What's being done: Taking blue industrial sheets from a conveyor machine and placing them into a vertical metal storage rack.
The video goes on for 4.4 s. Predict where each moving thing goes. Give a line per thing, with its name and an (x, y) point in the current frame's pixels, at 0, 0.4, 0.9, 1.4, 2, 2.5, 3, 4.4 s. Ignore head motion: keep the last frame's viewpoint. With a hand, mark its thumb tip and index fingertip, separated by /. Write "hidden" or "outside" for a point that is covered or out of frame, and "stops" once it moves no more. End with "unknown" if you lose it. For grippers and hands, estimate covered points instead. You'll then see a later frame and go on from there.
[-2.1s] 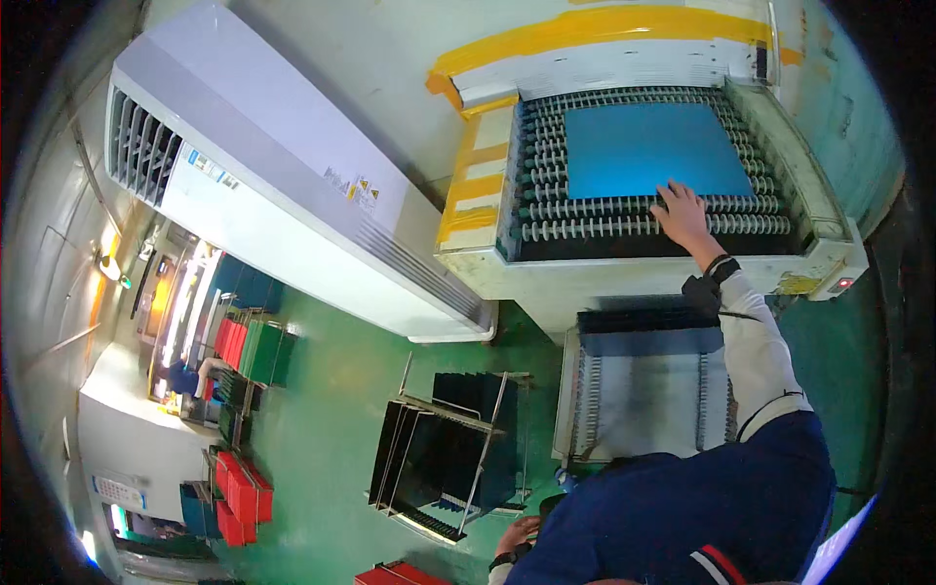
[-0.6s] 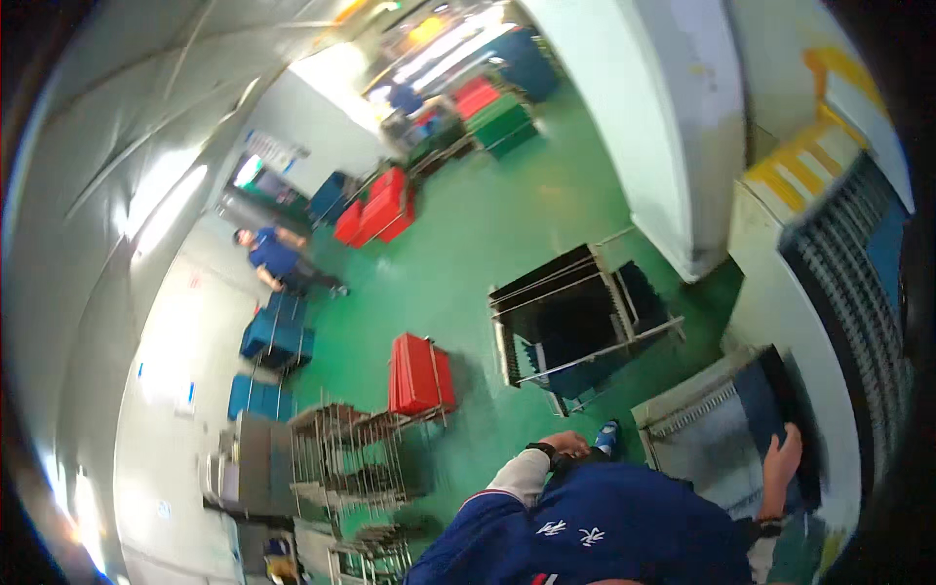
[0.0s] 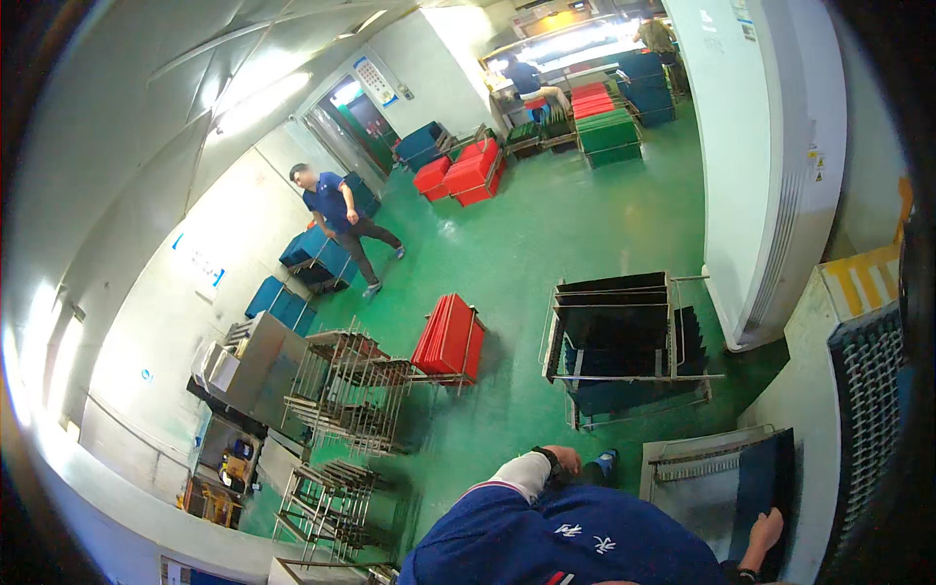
blue sheet: (763, 490) (770, 502) (831, 495) hidden hidden hidden hidden hidden
left hand: (577, 473)/(580, 473) (587, 470)/(590, 472) (597, 451)/(603, 454) (611, 446)/(604, 451) (617, 435)/(609, 439) (635, 432)/(626, 435) (654, 441)/(645, 443) (597, 466)/(592, 467)
right hand: (763, 521)/(774, 516) (792, 528)/(806, 520) unknown

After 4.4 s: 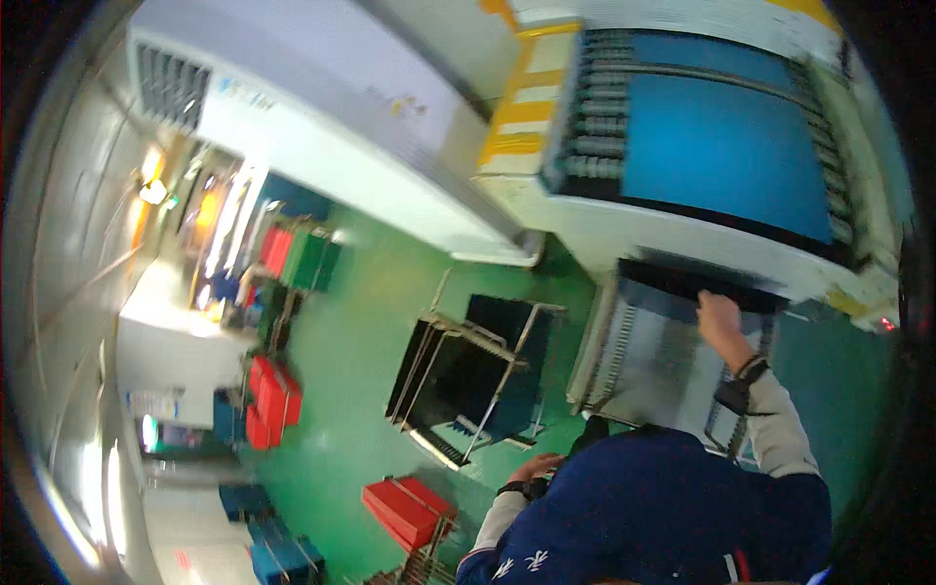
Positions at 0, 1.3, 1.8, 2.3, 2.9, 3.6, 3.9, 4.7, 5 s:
blue sheet: (690, 295) (696, 297) (704, 249) (733, 280) (720, 291) (724, 280) (738, 265) (772, 265) (776, 255)
left hand: (562, 456)/(564, 457) (560, 449)/(565, 444) (552, 424)/(556, 423) (561, 388)/(572, 388) (586, 358)/(613, 355) (651, 325)/(670, 337) (656, 314)/(684, 324) (695, 302)/(710, 317) (700, 289)/(716, 305)
right hand: (703, 311)/(706, 304) (729, 293)/(731, 280) (766, 296)/(768, 291) (752, 350)/(749, 339) (698, 366)/(687, 374) (690, 367)/(672, 382) (711, 406)/(696, 416) (698, 456)/(690, 463) (701, 457)/(688, 459)

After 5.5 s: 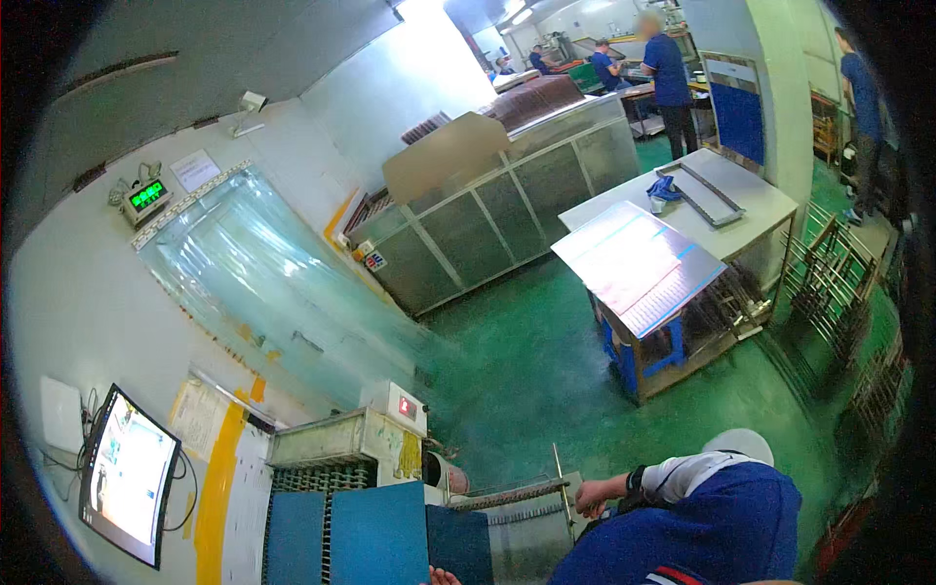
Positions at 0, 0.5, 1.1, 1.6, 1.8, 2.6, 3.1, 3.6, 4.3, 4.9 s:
blue sheet: (377, 538) (373, 532) (362, 568) (359, 557) (357, 556) (352, 560) (345, 569) (322, 561) stops
left hand: outside/(426, 575) (414, 583)/(420, 572) outside/(422, 577) (426, 575)/(430, 567) outside/(417, 578) outside/(409, 577) outside/(405, 578) (448, 584)/(433, 582) (452, 582)/(440, 578) outside
right hand: (580, 513)/(583, 515) (614, 485)/(613, 492) (622, 500)/(624, 500) (616, 498)/(608, 498) (595, 506)/(597, 508) (611, 501)/(609, 500) (619, 499)/(608, 500) (597, 502)/(597, 504) (596, 500)/(603, 501) (616, 506)/(616, 503)

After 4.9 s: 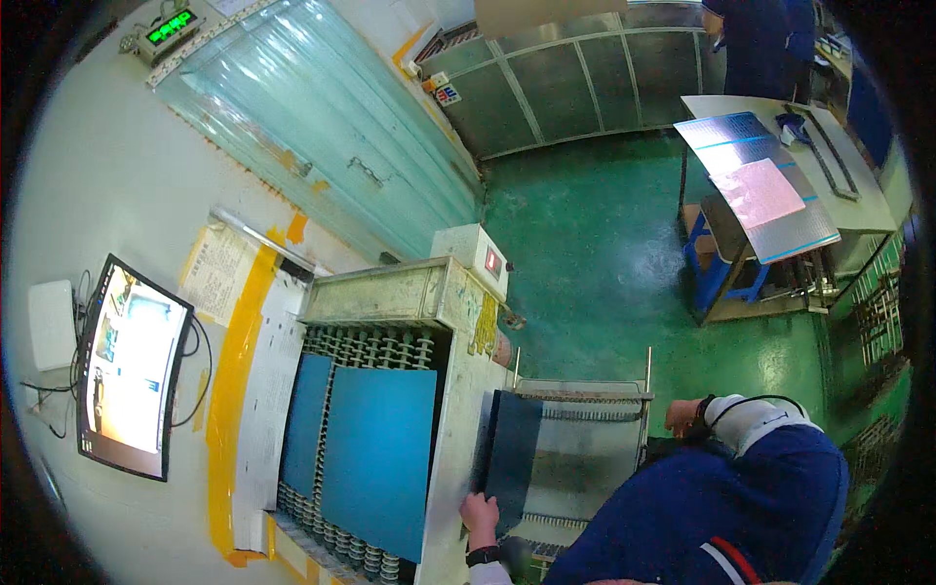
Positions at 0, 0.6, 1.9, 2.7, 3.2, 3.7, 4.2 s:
blue sheet: (512, 453) (499, 454) (509, 503) (515, 434) (518, 411) (499, 427) (485, 452)
blue sheet: (497, 450) (476, 450) (504, 521) (500, 540) (501, 529) outside outside
left hand: (494, 498)/(483, 498) (482, 500)/(475, 504) (525, 575)/(522, 570) outside outside/(518, 583) outside outside
right hand: (673, 435)/(673, 430) (672, 424)/(669, 423) (581, 432)/(582, 436) (586, 365)/(587, 376) (592, 350)/(593, 360) (589, 418)/(581, 420) (564, 466)/(555, 467)

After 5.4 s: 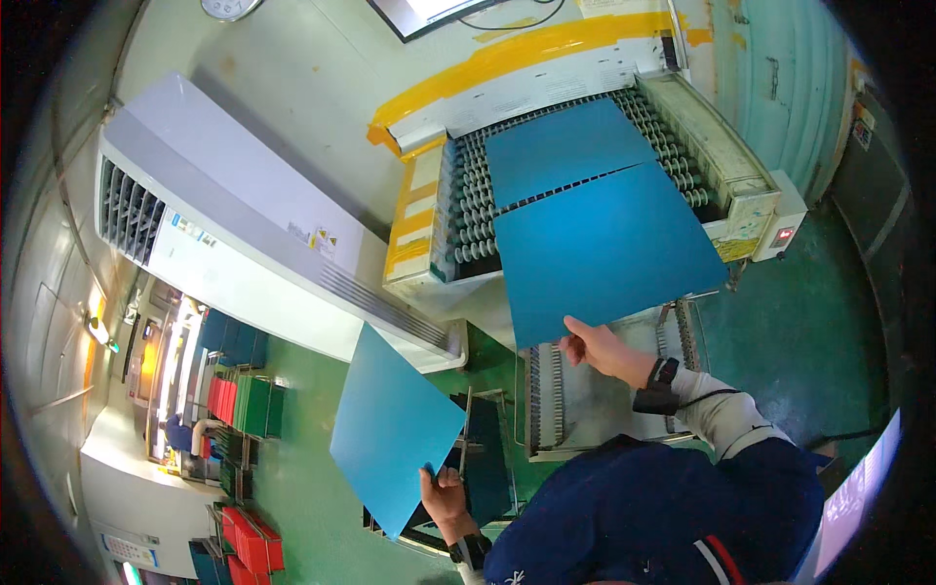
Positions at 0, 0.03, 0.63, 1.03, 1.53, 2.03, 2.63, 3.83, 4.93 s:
blue sheet: (603, 252) (603, 251) (602, 247) (597, 241) (594, 236) (589, 229) (592, 221) (588, 211) (581, 200)
left hand: (420, 471)/(428, 470) (420, 470)/(429, 469) (426, 460)/(434, 459) (425, 463)/(433, 460) (428, 465)/(436, 461) (438, 466)/(439, 463) (443, 463)/(441, 459) (436, 473)/(440, 465) (473, 466)/(465, 455)
right hand: (570, 320)/(566, 345) (570, 319)/(565, 344) (564, 313)/(560, 342) (560, 306)/(556, 337) (559, 304)/(554, 331) (563, 293)/(561, 314) (563, 283)/(563, 306) (596, 251)/(585, 275) (606, 239)/(599, 253)

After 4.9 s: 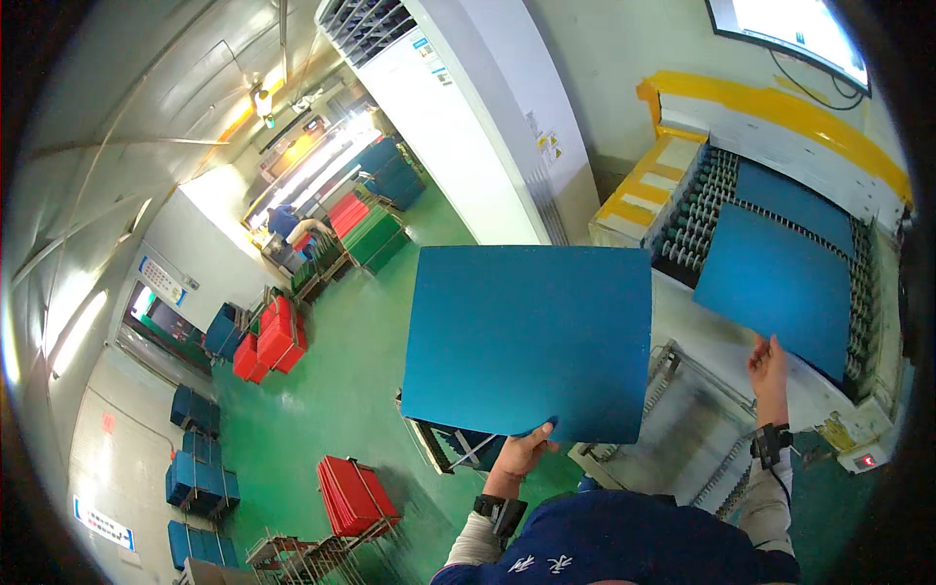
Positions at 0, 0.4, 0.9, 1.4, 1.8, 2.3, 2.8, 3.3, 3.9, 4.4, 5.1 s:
blue sheet: (780, 285) (785, 275) (785, 275) (785, 275) (785, 275) (790, 265) (796, 259) (797, 258) (812, 248) stops
blue sheet: (529, 342) (565, 340) (668, 364) (719, 402) (722, 399) (723, 391) (724, 379) (726, 376) (732, 374) (751, 370) (758, 357)
left hand: (547, 426)/(547, 412) (568, 430)/(569, 416) (634, 451)/(638, 442) (629, 426)/(637, 423) (635, 431)/(643, 426) (638, 426)/(644, 419) (641, 421)/(644, 409) (647, 417)/(650, 409) (651, 405)/(658, 401) (669, 395)/(677, 393) (638, 395)/(654, 389)
right hand: (776, 335)/(763, 340) (708, 375)/(693, 382) (725, 435)/(721, 424) (775, 454)/(772, 449) (808, 418)/(819, 410) (777, 332)/(790, 312) (775, 320)/(789, 302) (778, 319)/(791, 301) (766, 359)/(751, 356) (708, 441)/(684, 444) (729, 418)/(710, 425)

